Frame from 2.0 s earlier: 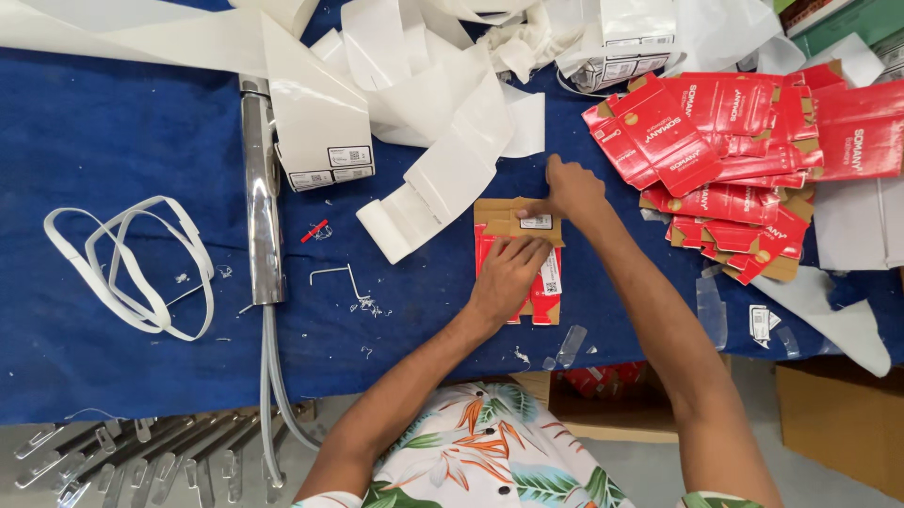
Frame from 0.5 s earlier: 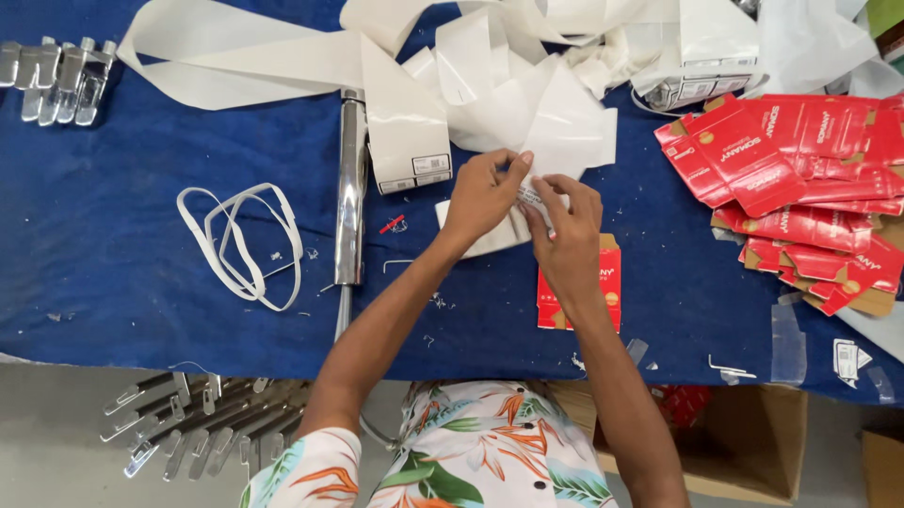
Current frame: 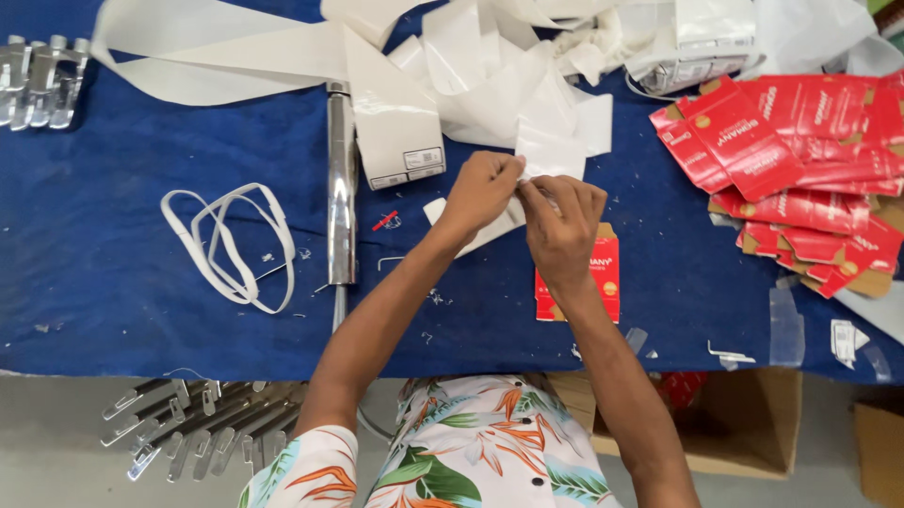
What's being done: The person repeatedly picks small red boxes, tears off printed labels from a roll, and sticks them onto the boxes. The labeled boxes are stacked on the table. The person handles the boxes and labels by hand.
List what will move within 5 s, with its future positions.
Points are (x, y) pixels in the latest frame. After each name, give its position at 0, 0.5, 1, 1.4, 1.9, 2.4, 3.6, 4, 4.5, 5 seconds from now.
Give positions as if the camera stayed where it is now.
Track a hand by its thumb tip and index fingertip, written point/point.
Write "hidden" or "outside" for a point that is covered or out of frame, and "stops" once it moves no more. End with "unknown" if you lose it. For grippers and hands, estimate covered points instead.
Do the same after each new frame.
flat red Somany box: (579, 278) (579, 278) (579, 278) (579, 278) (579, 278) (579, 278) (579, 278) (556, 251) (556, 254) (554, 263)
folded white label roll strip: (497, 214) (513, 216) (501, 201) (501, 207) (504, 200) (470, 185) stops
white printed QR label: (534, 195) (624, 206) (554, 236) (540, 241) (490, 224) stops
small white printed label: (422, 158) (422, 158) (422, 158) (422, 158) (422, 158) (396, 139) (554, 204) (574, 201) (524, 207) (535, 217)
wide glossy label backing strip: (397, 127) (397, 127) (397, 127) (397, 127) (397, 127) (379, 113) (388, 119) stops
left hand: (521, 159)/(505, 189) (506, 185)/(495, 167) (530, 225)/(537, 199) (554, 236)/(537, 201) (500, 208)/(485, 182) (384, 133)/(376, 136) (509, 219)/(508, 198) (553, 247)/(533, 202) (549, 246)/(528, 209) (537, 233)/(535, 226)
right hand: (518, 191)/(523, 180) (619, 225)/(632, 210) (563, 253)/(579, 248) (555, 255)/(593, 243) (536, 277)/(565, 239) (409, 163)/(401, 133) (560, 200)/(559, 194) (578, 201)/(581, 196) (531, 204)/(535, 192) (580, 236)/(591, 192)

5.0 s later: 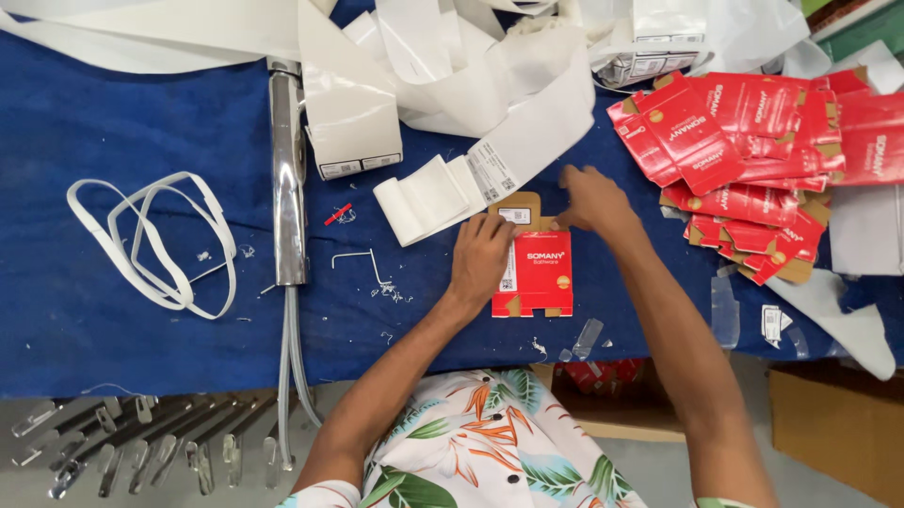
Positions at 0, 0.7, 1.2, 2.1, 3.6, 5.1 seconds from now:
flat red Somany box: (533, 264) (678, 395) hidden hidden hidden hidden
white printed QR label: (507, 268) (697, 376) hidden hidden hidden hidden
small white printed label: (514, 216) (715, 384) hidden hidden hidden hidden
stack of flat red boxes: hidden hidden (713, 122) (546, 199) (504, 233) (510, 255)
bunch of flat red boxes: hidden hidden hidden (789, 80) (661, 198) (661, 198)
left hand: (516, 233)/(513, 226) (581, 288)/(580, 277) (560, 275)/(557, 262) (529, 227)/(524, 209) (495, 255)/(473, 235) (497, 257)/(483, 254)
right hand: (556, 231)/(565, 184) (707, 411)/(735, 427) (698, 159)/(716, 102) (744, 152)/(728, 90) (702, 282)/(714, 274) (572, 276)/(630, 267)

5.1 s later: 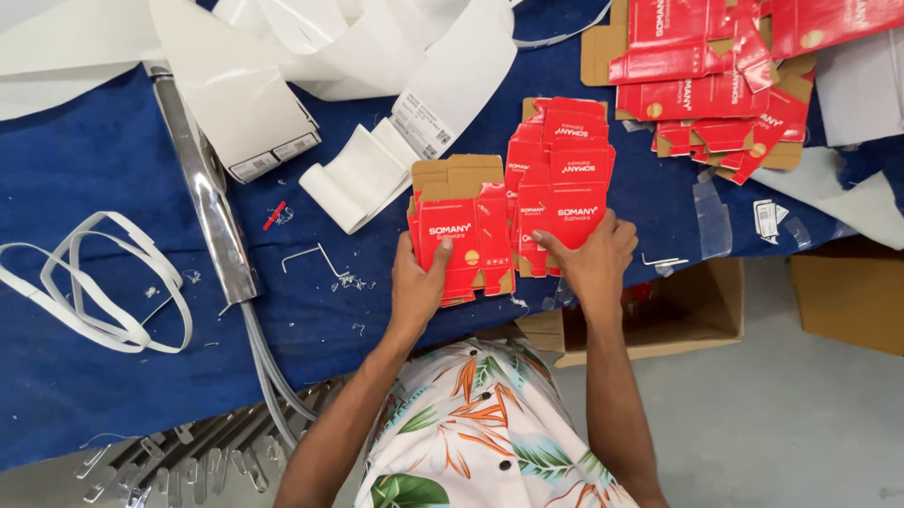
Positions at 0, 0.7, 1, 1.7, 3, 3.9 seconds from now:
stack of flat red boxes: (460, 233) (460, 229) (453, 224) (460, 221) (488, 228) (477, 236)
flat red Somany box: (568, 202) (570, 204) (603, 223) (470, 218) hidden hidden
left hand: (444, 240)/(434, 237) (396, 224)/(429, 214) (446, 226)/(431, 212) (434, 212)/(421, 194) (469, 226)/(419, 201) (455, 226)/(431, 204)
right hand: (538, 239)/(602, 216) (551, 225)/(616, 218) (618, 222)/(638, 215) (481, 240)/(524, 201) (553, 202)/(603, 192) (555, 174)/(609, 154)

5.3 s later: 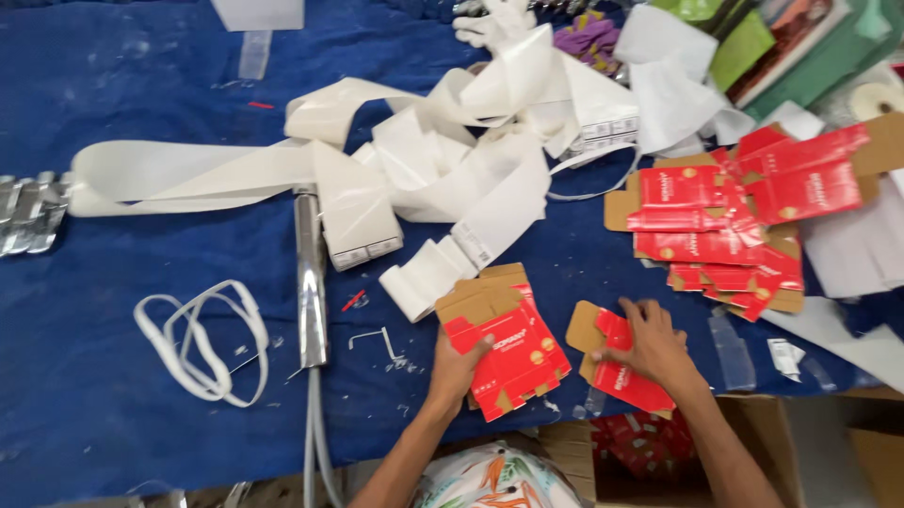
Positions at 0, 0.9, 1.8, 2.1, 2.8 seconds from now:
stack of flat red boxes: (501, 343) (491, 334) (558, 339) (542, 294) (515, 290)
bunch of flat red boxes: (624, 360) (495, 323) hidden hidden hidden
left hand: (489, 335)/(469, 307) (496, 326)/(473, 302) (548, 368)/(524, 327) (545, 312)/(513, 281) (507, 301)/(478, 265)
right hand: (594, 362)/(623, 297) (506, 334)/(526, 307) (564, 360)/(571, 325) (558, 296)/(574, 280) (521, 289)/(552, 267)

